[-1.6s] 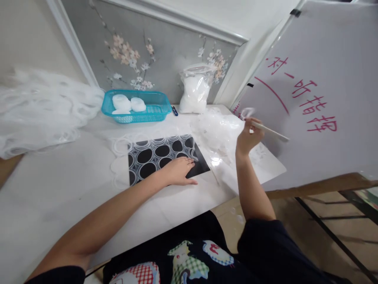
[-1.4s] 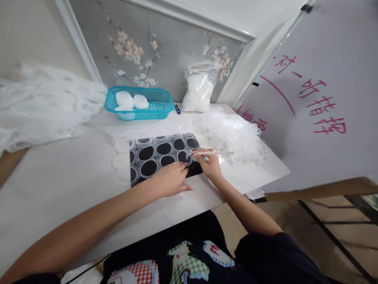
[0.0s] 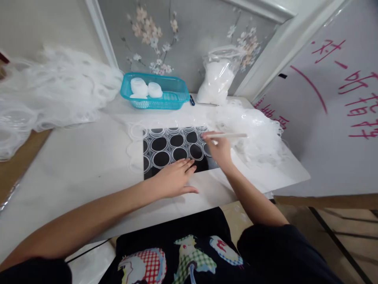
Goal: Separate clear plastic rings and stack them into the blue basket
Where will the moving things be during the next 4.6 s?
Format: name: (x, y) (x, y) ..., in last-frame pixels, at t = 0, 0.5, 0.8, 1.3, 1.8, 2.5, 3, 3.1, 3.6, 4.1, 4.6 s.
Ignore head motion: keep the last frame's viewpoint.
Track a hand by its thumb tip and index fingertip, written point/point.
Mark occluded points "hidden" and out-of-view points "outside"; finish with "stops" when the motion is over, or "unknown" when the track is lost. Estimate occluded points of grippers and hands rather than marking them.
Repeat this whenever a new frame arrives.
white craft knife: (224, 136) (202, 156) (200, 157) (200, 158) (244, 114) (185, 153) (187, 161) (187, 169) (189, 129) (169, 148) (176, 147)
bunch of clear plastic rings: (203, 135) (182, 155) (182, 155) (182, 155) (221, 112) (164, 158) (164, 159) (164, 160) (175, 138) (148, 154) (151, 151)
left hand: (196, 194)/(194, 167) (187, 194)/(182, 171) (187, 193)/(183, 170) (187, 194)/(183, 170) (186, 200)/(182, 172) (173, 197)/(166, 179) (173, 195)/(167, 178) (173, 196)/(168, 178) (172, 196)/(168, 178) (160, 184)/(155, 171) (157, 181)/(150, 176)
right hand: (209, 135)/(203, 137) (184, 160)/(182, 161) (183, 161)/(181, 162) (184, 161)/(181, 162) (214, 115)/(205, 117) (166, 165)/(164, 165) (167, 168)/(163, 169) (168, 169)/(163, 170) (181, 133)/(177, 134) (150, 160)/(149, 161) (153, 155)/(152, 156)

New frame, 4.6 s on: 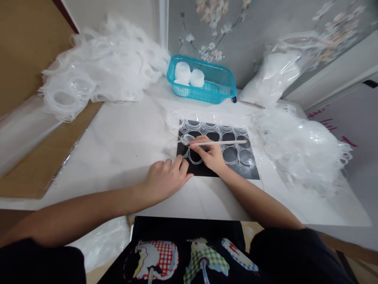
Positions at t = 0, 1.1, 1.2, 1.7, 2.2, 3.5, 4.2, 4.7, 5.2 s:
white craft knife: (217, 143) (203, 144) (203, 145) (200, 170) (258, 123) (254, 144) (251, 150) (229, 142) (242, 148)
bunch of clear plastic rings: (188, 140) (184, 149) (184, 149) (184, 149) (226, 131) (222, 149) (219, 152) (195, 137) (210, 155)
left hand: (187, 172)/(180, 165) (188, 182)/(180, 174) (188, 182)/(180, 173) (191, 182)/(182, 172) (187, 164)/(181, 160) (218, 149)/(212, 148) (221, 161)/(216, 162) (207, 134)/(197, 138) (219, 163)/(204, 165)
right hand: (191, 145)/(188, 145) (183, 156)/(180, 156) (183, 156)/(180, 156) (187, 155)/(180, 155) (239, 121)/(237, 122) (236, 147)/(230, 144) (235, 153)/(228, 152) (220, 137)/(210, 143) (222, 153)/(210, 160)

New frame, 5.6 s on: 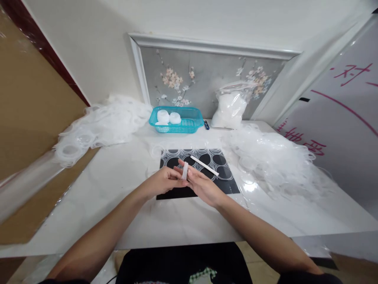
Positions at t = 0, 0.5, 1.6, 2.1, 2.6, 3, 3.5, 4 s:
bunch of clear plastic rings: (185, 171) (188, 174) (182, 175) (193, 169) (183, 173) (189, 171) stops
left hand: (190, 182)/(185, 189) (193, 190)/(189, 194) (184, 172)/(184, 179) (189, 183)/(185, 191) (180, 181)/(187, 169) (182, 186)/(182, 199) (181, 188)/(181, 199) (163, 189)/(187, 196)
right hand: (188, 172)/(178, 162) (186, 175)/(180, 178) (181, 186)/(175, 179) (207, 177)/(188, 158) (186, 192)/(173, 184) (204, 192)/(186, 157) (218, 183)/(189, 158) (229, 174)/(195, 157)

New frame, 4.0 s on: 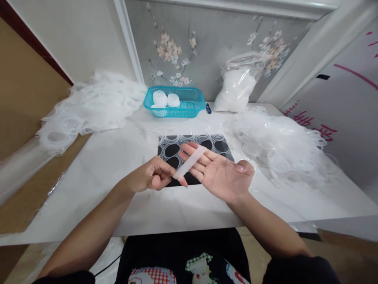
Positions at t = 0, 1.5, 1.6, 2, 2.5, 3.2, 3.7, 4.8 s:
bunch of clear plastic rings: (190, 163) (192, 174) (192, 173) (191, 174) (193, 171) (190, 177) (189, 177) (168, 103)
left hand: (157, 183)/(186, 188) (180, 188)/(182, 207) (180, 188)/(183, 206) (180, 187)/(183, 208) (180, 173)/(189, 167) (186, 178)/(198, 163) (182, 176)/(193, 164) (160, 157)/(156, 138)

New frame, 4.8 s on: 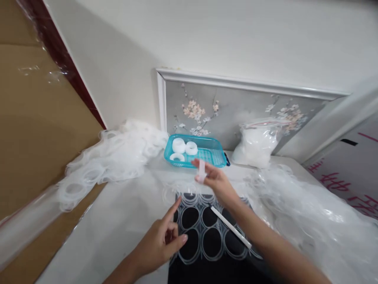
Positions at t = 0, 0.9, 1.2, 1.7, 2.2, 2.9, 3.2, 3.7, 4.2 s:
white craft knife: (230, 226) (230, 226) (230, 226) (230, 226) (230, 226) (231, 230) (247, 225) (280, 226) (274, 252)
sheet of joined clear plastic rings: (208, 219) (208, 219) (208, 219) (208, 219) (208, 219) (208, 219) (210, 217) (224, 220) (222, 263)
bunch of clear plastic rings: (201, 171) (182, 148) (179, 145) (180, 146) (180, 146) (181, 143) stops
left hand: (186, 236)/(181, 199) (174, 220)/(178, 213) (175, 220)/(179, 214) (174, 219)/(179, 214) (175, 219)/(179, 215) (182, 218)/(181, 220) (177, 250)/(170, 238) (154, 275)/(142, 270) (172, 254)/(175, 227)

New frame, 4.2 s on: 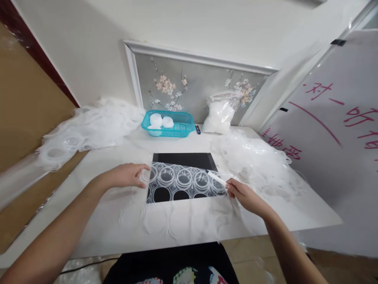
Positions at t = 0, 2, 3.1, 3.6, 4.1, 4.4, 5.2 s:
white craft knife: (219, 180) (221, 183) (166, 155) (155, 150) (151, 153) (152, 154) (159, 180)
sheet of joined clear plastic rings: (184, 191) (178, 178) stops
left hand: (146, 186)/(149, 175) (131, 204)/(129, 206) (149, 188)/(149, 183) (148, 187)/(149, 177) stops
right hand: (227, 184)/(229, 193) (223, 195)/(225, 195) (167, 160)/(165, 151) (151, 153)/(151, 160) (149, 155)/(150, 164) (150, 156)/(155, 168) (152, 175)/(149, 178)

